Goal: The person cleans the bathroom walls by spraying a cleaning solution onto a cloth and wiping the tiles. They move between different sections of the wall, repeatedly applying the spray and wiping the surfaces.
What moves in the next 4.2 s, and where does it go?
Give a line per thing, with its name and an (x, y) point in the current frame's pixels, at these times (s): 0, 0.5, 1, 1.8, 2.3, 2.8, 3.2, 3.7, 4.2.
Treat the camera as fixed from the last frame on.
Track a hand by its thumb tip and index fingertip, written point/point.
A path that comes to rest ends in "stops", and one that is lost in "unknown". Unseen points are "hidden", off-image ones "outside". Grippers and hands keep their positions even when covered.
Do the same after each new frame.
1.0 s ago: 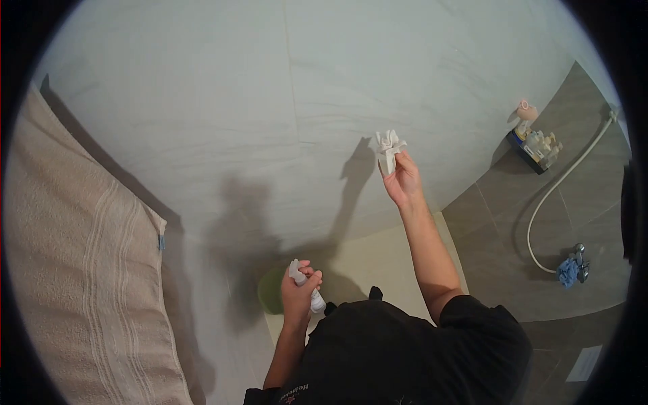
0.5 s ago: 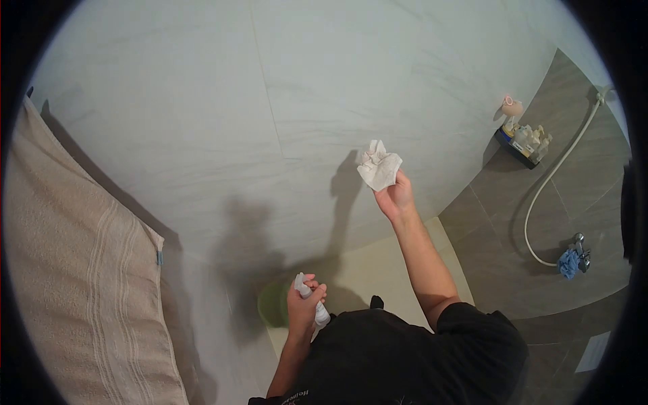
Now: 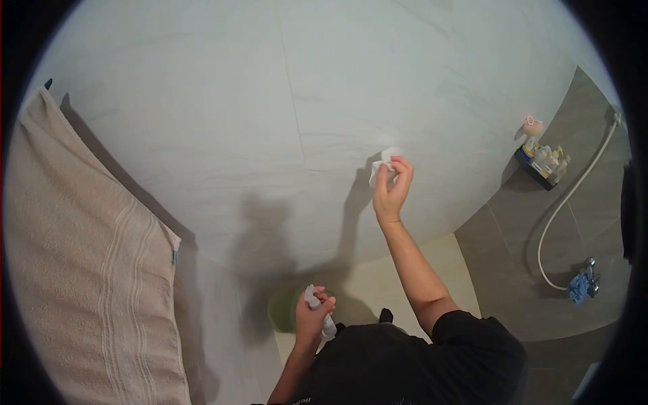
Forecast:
white paper wipe: (384, 162) (315, 166) (418, 140) (388, 125) (364, 114) (350, 80) (332, 116) (313, 157) hidden
small white spray bottle: (321, 313) (313, 313) (319, 304) (319, 294) (329, 298) (326, 311) (324, 303) (321, 301) (320, 291)
left hand: (332, 299)/(322, 289) (323, 301)/(314, 293) (330, 292)/(320, 284) (329, 280)/(320, 271) (340, 286)/(331, 277) (336, 297)/(327, 289) (334, 289)/(324, 280) (327, 287)/(320, 276) (330, 281)/(321, 270)
right hand: (387, 167)/(392, 161) (301, 185)/(298, 167) (385, 158)/(401, 138) unknown

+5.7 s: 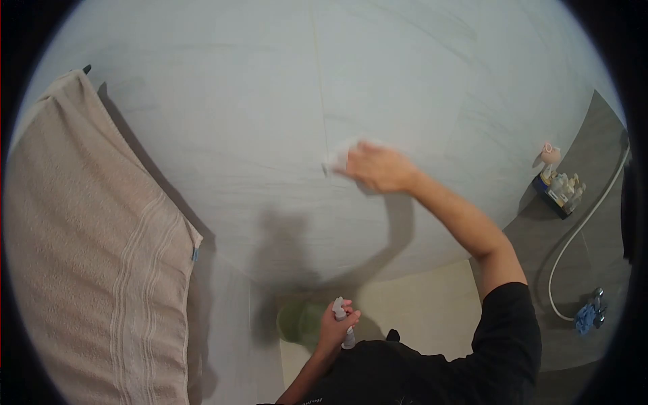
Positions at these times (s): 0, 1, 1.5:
white paper wipe: (338, 160) (376, 187) (486, 240)
small white spray bottle: (344, 324) (339, 331) (432, 318)
left hand: (358, 313)/(349, 303) (350, 319)/(340, 309) (444, 305)/(435, 296)
right hand: (362, 173)/(338, 164) (395, 199)/(380, 194) (498, 236)/(488, 222)

